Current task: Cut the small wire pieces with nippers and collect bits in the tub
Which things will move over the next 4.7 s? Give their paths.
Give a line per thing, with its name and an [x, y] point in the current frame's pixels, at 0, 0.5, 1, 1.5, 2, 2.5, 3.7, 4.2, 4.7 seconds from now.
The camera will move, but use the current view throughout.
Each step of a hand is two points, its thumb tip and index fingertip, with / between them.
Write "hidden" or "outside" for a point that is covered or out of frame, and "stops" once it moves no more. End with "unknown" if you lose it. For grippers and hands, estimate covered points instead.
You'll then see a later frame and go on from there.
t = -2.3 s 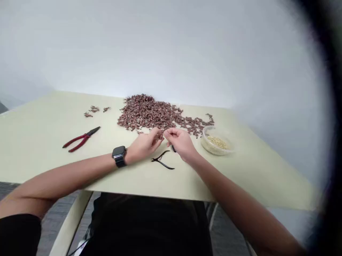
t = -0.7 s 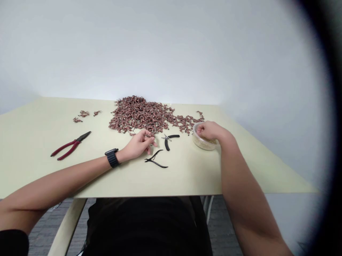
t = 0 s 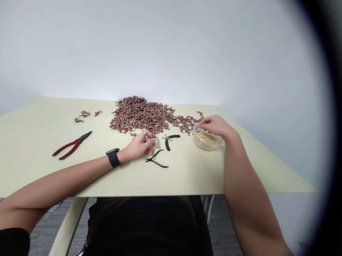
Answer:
right hand: [199, 127]/[200, 127] [167, 128]/[166, 129] [168, 126]/[168, 128] [205, 132]/[205, 131] [198, 121]/[199, 121] [159, 137]/[159, 138] stops

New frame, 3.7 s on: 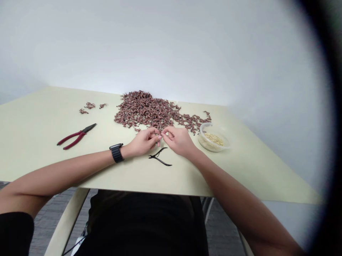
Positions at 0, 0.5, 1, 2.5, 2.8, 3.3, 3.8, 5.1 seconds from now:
right hand: [164, 135]/[164, 136] [161, 133]/[162, 136] [163, 133]/[165, 136] [163, 137]/[167, 141] stops

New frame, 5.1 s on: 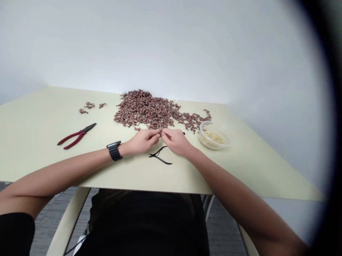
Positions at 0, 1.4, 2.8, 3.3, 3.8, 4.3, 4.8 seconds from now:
small black-handled pliers with silver jaws: [183, 133] [183, 133] [183, 133] [183, 133] [183, 133] [173, 131] [163, 129]
left hand: [161, 136]/[159, 142] [161, 138]/[158, 146] [161, 141]/[158, 148] [160, 140]/[159, 146] [160, 135]/[163, 133] [160, 136]/[159, 135] [161, 133]/[154, 142]
right hand: [163, 135]/[167, 141] [163, 137]/[169, 143] [162, 141]/[166, 144] [163, 138]/[161, 145] [176, 131]/[183, 136] [175, 135]/[179, 137] [172, 122]/[172, 130]

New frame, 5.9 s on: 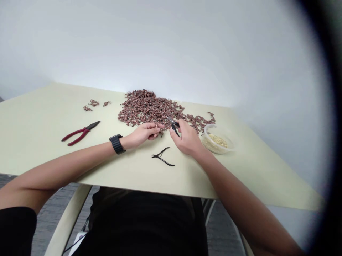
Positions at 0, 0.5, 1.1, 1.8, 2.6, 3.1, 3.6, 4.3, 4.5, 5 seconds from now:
small black-handled pliers with silver jaws: [174, 127] [168, 132] [168, 132] [165, 131] [173, 136] [177, 134] stops
small reddish beaded wire piece: [161, 132] [160, 131] [160, 130] [159, 126] [161, 130] [164, 131] [163, 132] [160, 133] [159, 134] [162, 132]
left hand: [162, 129]/[165, 130] [162, 130]/[156, 135] [160, 126]/[167, 128] [164, 128]/[160, 136] [160, 127]/[161, 129] [162, 137]/[162, 136] [162, 137]/[161, 137] [162, 137]/[158, 142] [162, 137]/[156, 145] [162, 131]/[157, 136]
right hand: [171, 130]/[175, 127] [167, 137]/[168, 130] [168, 137]/[168, 132] [165, 135]/[167, 137] [171, 139]/[175, 133] [169, 131]/[168, 130] [167, 133]/[165, 132] [162, 134]/[160, 130] [161, 135]/[157, 131] [165, 133]/[163, 129]

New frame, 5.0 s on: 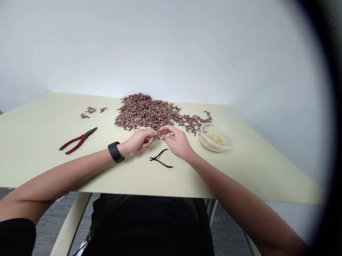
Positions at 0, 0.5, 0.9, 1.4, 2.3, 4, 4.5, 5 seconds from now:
small reddish beaded wire piece: [159, 134] [159, 136] [159, 135] [158, 137] [158, 138] hidden [87, 114] [87, 114]
right hand: [161, 135]/[159, 132] [163, 136]/[159, 132] [161, 138]/[160, 134] [163, 139]/[160, 136] [156, 143]/[160, 140] unknown

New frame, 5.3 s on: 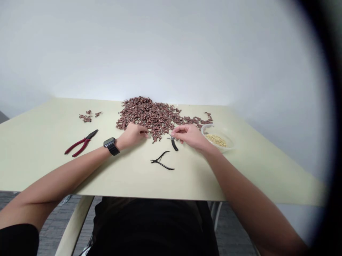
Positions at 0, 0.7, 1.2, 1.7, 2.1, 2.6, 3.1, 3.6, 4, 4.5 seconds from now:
small reddish beaded wire piece: [148, 134] [155, 131] [160, 136] [158, 138] [158, 138] [157, 138] [161, 138] [162, 138] [161, 137] [160, 135]
left hand: [149, 135]/[149, 135] [157, 131]/[154, 130] [161, 139]/[160, 138] [160, 141]/[153, 148] [160, 142]/[155, 148] [159, 142]/[153, 147] [163, 142]/[156, 148] [162, 140]/[161, 144] [164, 141]/[164, 139] [162, 138]/[163, 136]
right hand: [171, 134]/[172, 135] [162, 138]/[163, 139] [160, 135]/[163, 137] [161, 138]/[161, 140] [160, 140]/[160, 141] [159, 139]/[159, 141] [159, 138]/[163, 133] [162, 141]/[162, 134] [201, 114]/[197, 114] [209, 135]/[208, 135]

